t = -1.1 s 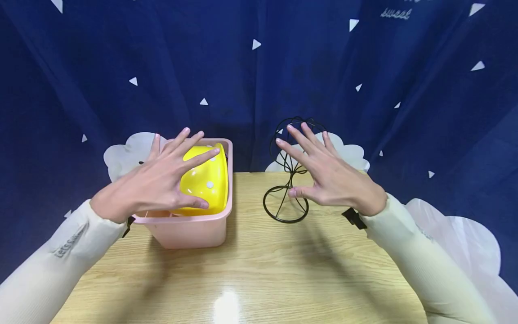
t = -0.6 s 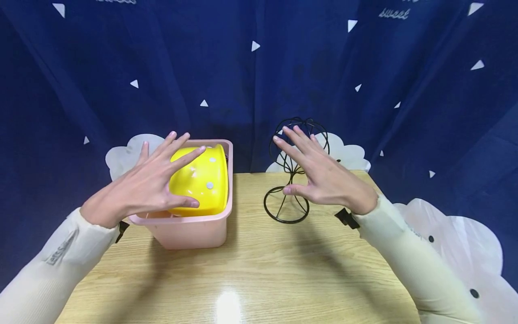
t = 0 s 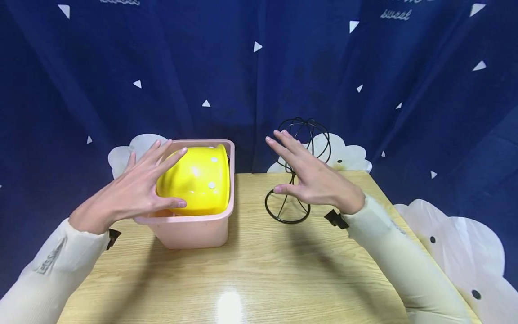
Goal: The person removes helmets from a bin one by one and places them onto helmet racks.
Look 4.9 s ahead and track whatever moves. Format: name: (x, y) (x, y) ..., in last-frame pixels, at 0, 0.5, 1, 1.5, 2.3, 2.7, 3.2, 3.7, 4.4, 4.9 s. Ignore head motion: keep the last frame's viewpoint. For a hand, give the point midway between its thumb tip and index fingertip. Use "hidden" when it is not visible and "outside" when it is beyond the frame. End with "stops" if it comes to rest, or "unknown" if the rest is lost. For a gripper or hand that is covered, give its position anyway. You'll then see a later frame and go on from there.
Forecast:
left hand: (189, 175) (176, 180) (168, 183) (164, 188) (159, 191) (161, 193) stops
right hand: (272, 166) (261, 163) (253, 162) (243, 164) (233, 167) (229, 170) (225, 169) (218, 175) stops

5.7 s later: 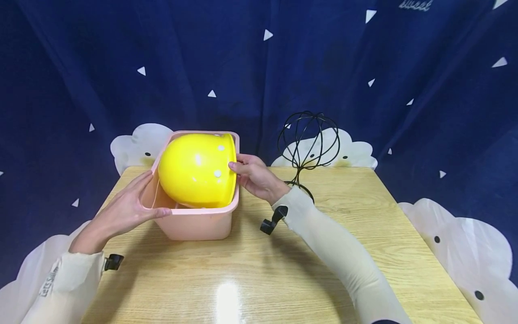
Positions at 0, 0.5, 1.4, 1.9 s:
yellow hard hat: (197, 169) (201, 160) (213, 127) (228, 101)
right hand: (227, 161) (234, 152) (256, 126) (279, 106)

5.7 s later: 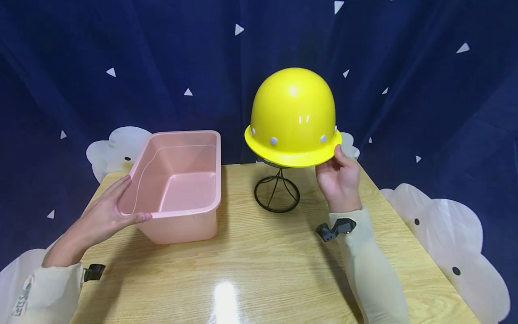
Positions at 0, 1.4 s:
right hand: (334, 138) (327, 150)

